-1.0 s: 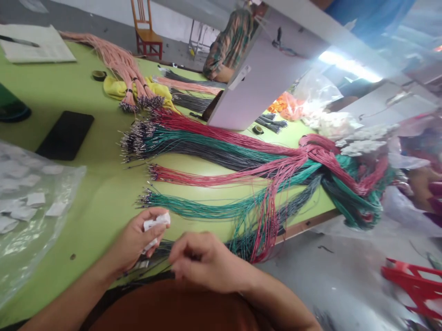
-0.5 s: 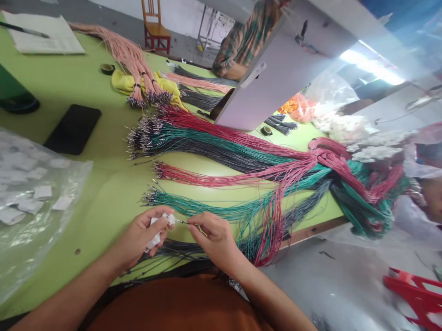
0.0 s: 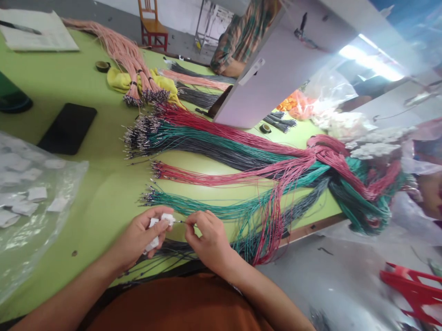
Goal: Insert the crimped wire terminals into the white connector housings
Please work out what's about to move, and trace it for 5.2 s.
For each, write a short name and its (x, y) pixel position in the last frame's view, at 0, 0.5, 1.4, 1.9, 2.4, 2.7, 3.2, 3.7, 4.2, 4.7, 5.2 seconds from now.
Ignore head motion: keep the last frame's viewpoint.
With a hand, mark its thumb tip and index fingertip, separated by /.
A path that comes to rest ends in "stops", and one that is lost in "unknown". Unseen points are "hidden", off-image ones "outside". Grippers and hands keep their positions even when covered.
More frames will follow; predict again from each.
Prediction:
white connector housings: (158, 229) (160, 234) (161, 239) (155, 233) (154, 233) (154, 233) (158, 232) stops
black crimped wire: (185, 222) (177, 229) hidden hidden hidden hidden hidden hidden hidden hidden hidden
green crimped wire: hidden hidden (199, 217) (183, 222) (181, 226) (178, 225) (177, 225) hidden hidden hidden hidden
red crimped wire: hidden hidden hidden hidden hidden hidden hidden hidden (211, 186) (182, 213) (177, 220)
left hand: (170, 219)/(171, 210) (173, 226)/(174, 218) (176, 229)/(177, 228) (170, 218)/(172, 218) (169, 217)/(169, 216) stops
right hand: (191, 223)/(186, 228) (180, 231)/(177, 238) (203, 219)/(202, 221) (185, 216)/(182, 218) (187, 223)/(183, 231) (183, 222)/(180, 231) (183, 219)/(181, 225) (207, 181)/(206, 184) (216, 183)/(212, 185) (192, 208)/(189, 213) (180, 220)/(177, 226)

